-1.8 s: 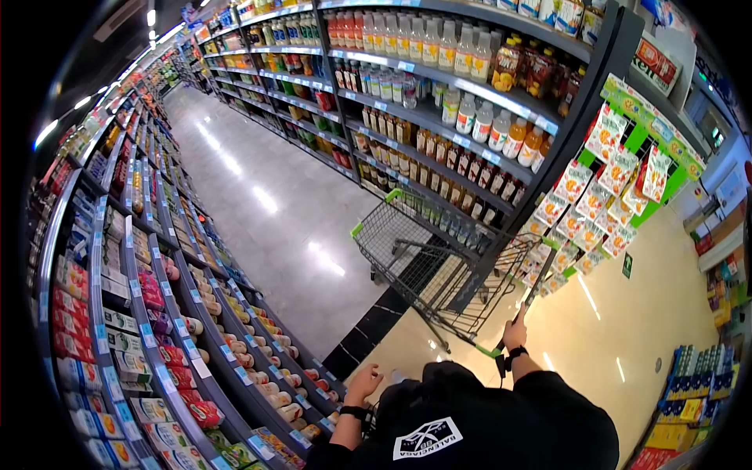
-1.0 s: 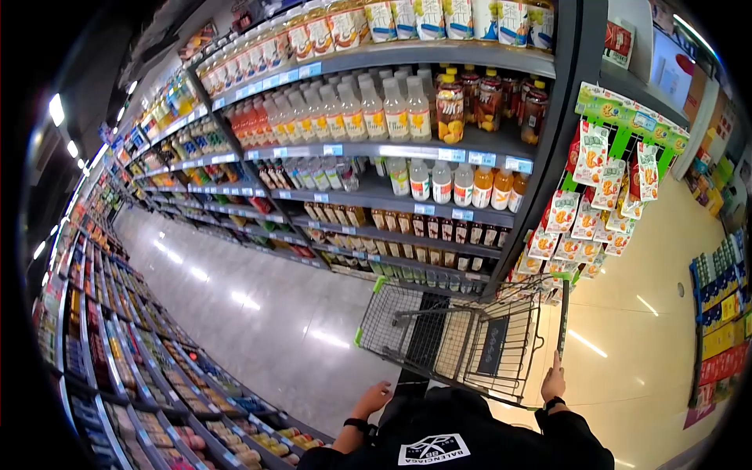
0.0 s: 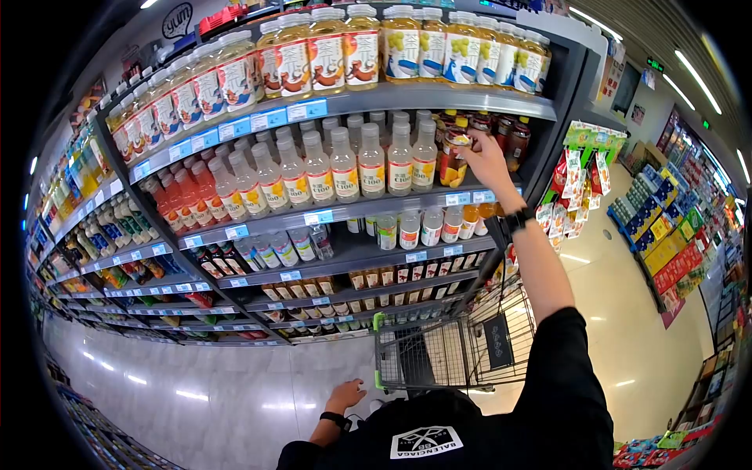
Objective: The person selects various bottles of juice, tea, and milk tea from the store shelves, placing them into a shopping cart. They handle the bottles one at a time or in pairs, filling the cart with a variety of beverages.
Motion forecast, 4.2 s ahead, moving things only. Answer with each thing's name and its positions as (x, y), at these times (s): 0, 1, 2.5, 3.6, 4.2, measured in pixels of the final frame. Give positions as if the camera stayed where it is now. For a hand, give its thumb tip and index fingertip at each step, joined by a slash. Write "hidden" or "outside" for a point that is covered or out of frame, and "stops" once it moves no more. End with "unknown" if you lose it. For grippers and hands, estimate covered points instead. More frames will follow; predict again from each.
iced tea bottle with yellow cap: (454, 154) (445, 337) (468, 313) stops
pale C100 lemon drink bottle: (424, 159) (424, 159) (424, 159) (423, 161) (505, 232)
left hand: (366, 389)/(362, 380) (461, 346)/(451, 319) (393, 384)/(389, 381) (358, 343)/(355, 333) (402, 345)/(401, 336)
right hand: (461, 147)/(470, 131) (455, 310)/(466, 310) (457, 327)/(456, 327) (419, 130)/(423, 123) (518, 207)/(526, 213)

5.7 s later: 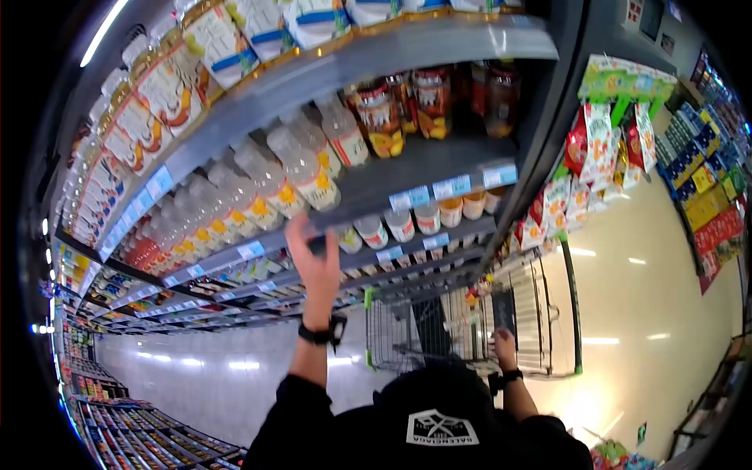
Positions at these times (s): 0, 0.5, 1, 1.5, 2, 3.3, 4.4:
pale C100 lemon drink bottle: hidden hidden hidden (462, 319) (467, 316) (479, 303) (479, 303)
pale C100 lemon drink bottle: (305, 170) (311, 165) (384, 328) (422, 381) (411, 387) (412, 388) (433, 348)
left hand: (333, 230)/(306, 212) (324, 149)/(293, 144) (400, 319)/(393, 319) (435, 392)/(434, 384) (420, 397)/(420, 389) (422, 398)/(420, 391) (450, 350)/(442, 330)
right hand: (492, 330)/(493, 328) (506, 365)/(510, 359) (486, 349)/(490, 343) (453, 318)/(450, 314) (466, 312)/(471, 304) (488, 288)/(494, 282) (435, 348)/(440, 329)

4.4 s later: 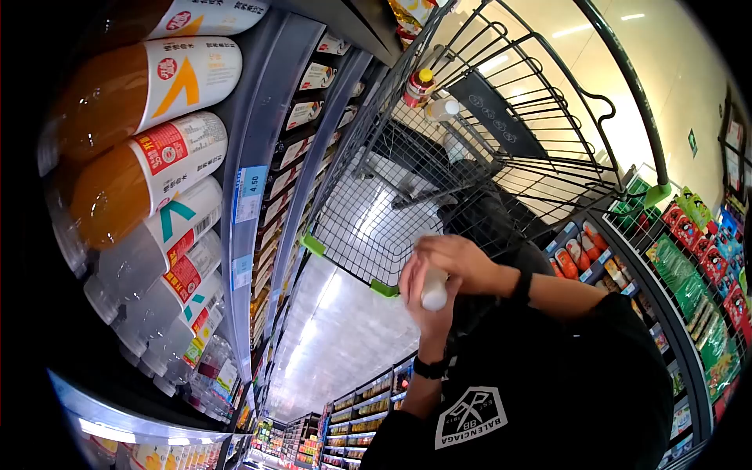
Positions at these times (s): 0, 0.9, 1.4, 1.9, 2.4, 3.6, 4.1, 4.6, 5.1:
pale C100 lemon drink bottle: (432, 283) (454, 125) stops
pale C100 lemon drink bottle: (148, 466) (148, 466) (148, 466) (148, 466) (145, 468) (505, 182) (471, 143) stops
pale C100 lemon drink bottle: (164, 466) (164, 466) (164, 466) (164, 466) outside (410, 369) (436, 359) (432, 341) (448, 301)
left hand: (458, 278)/(422, 259) (441, 314)/(430, 301) (340, 372)/(318, 365) outside outside (434, 380)/(410, 363) (453, 355)/(435, 346) (451, 341)/(417, 321) (446, 333)/(411, 310)
right hand: (436, 279)/(418, 254) (456, 149)/(457, 143) (467, 243)/(458, 223) outside outside (497, 165)/(502, 160) (469, 147)/(483, 137) (431, 295)/(425, 287) (448, 314)/(442, 292)

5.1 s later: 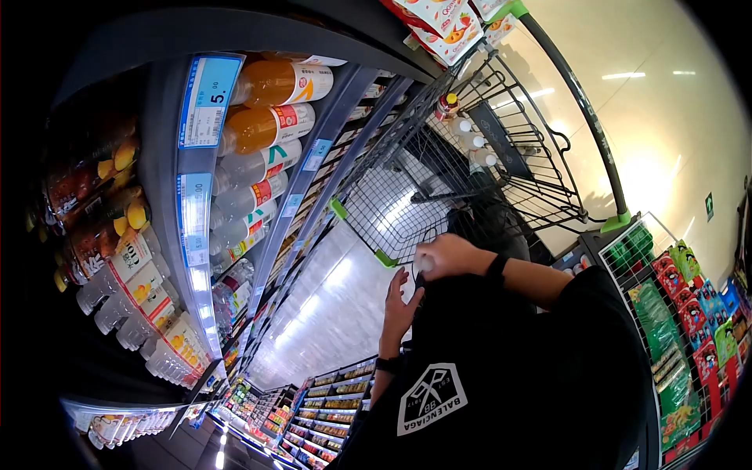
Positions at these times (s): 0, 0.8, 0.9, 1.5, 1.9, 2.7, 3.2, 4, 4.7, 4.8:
pale C100 lemon drink bottle: (428, 261) (493, 173) stops
pale C100 lemon drink bottle: (170, 345) (170, 345) (170, 345) (170, 345) (170, 345) (184, 370) (359, 345) (491, 186) stops
pale C100 lemon drink bottle: (175, 351) (175, 351) (175, 351) (175, 351) (175, 351) (185, 376) (320, 359) (390, 330) (397, 314) (400, 308)
left hand: (422, 287)/(401, 264) (416, 302)/(415, 295) (415, 303)/(413, 295) (377, 314)/(374, 302) (250, 359)/(243, 360) (192, 395)/(182, 389) (316, 372)/(306, 365) (406, 327)/(394, 321) (413, 311)/(404, 305) (407, 301)/(397, 293)
right hand: (425, 270)/(425, 254) (488, 173)/(501, 170) (490, 173)/(499, 173) (447, 197)/(445, 192) (302, 301)/(297, 290) (191, 387)/(176, 384) (334, 353)/(346, 343) (483, 194)/(497, 183) (447, 214)/(444, 207) (419, 265)/(412, 252)

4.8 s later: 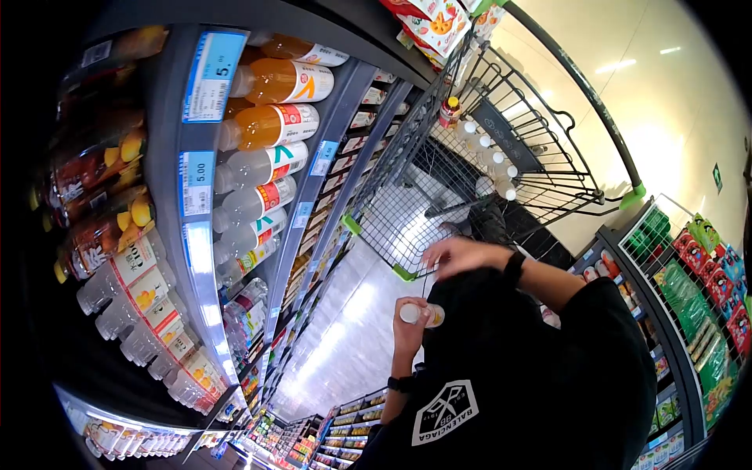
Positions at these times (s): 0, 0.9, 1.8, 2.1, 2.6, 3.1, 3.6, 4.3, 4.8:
pale C100 lemon drink bottle: (422, 315) (437, 134) hidden hidden hidden hidden (436, 126) stops
pale C100 lemon drink bottle: (190, 377) (190, 377) (190, 377) (190, 377) (189, 379) (203, 392) (340, 334) (450, 148) (447, 139)
pale C100 lemon drink bottle: (197, 381) (197, 381) (197, 381) (197, 381) (195, 383) (203, 386) (274, 376) (379, 308) (388, 298)
left hand: (429, 307)/(418, 300) (433, 315)/(412, 303) (374, 313)/(369, 302) (286, 344)/(278, 338) (199, 408)/(186, 409) (200, 405)/(196, 406) (246, 395)/(243, 382) (396, 308)/(384, 300) (401, 293)/(392, 284)
right hand: (438, 267)/(430, 254) (425, 135)/(437, 123) (458, 196)/(462, 185) (332, 294)/(327, 280) (196, 396)/(179, 393) (208, 410)/(196, 404) (323, 348)/(334, 332) (447, 153)/(457, 144) (426, 205)/(418, 189)

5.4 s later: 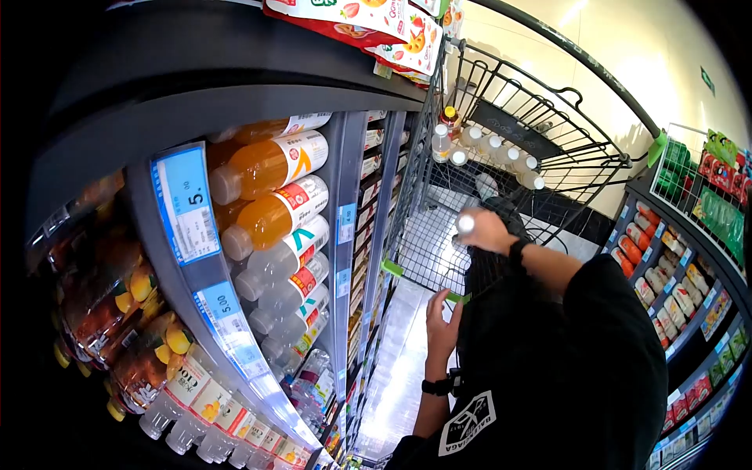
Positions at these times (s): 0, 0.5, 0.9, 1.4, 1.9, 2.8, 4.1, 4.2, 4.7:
pale C100 lemon drink bottle: (470, 226) (474, 168) hidden hidden hidden hidden (476, 165) stops
pale C100 lemon drink bottle: (284, 464) (284, 464) (284, 464) (284, 464) (284, 464) (284, 464) (493, 263) (498, 243) (496, 173)
pink C100 juice bottle: (288, 465) (288, 465) (288, 465) (288, 465) (288, 466) (363, 469) (426, 378) (428, 375) (451, 361)
left hand: (459, 302)/(447, 288) (461, 318)/(455, 309) (450, 332)/(444, 320) (374, 406)/(365, 406) outside outside (434, 382)/(430, 378) (440, 379)/(433, 375) (459, 358)/(457, 352)
right hand: (463, 235)/(462, 219) (475, 174)/(478, 156) (472, 209)/(474, 196) (462, 326)/(459, 314) (438, 385)/(433, 378) outside (483, 278)/(499, 266) (493, 253)/(507, 240) (492, 182)/(499, 170)

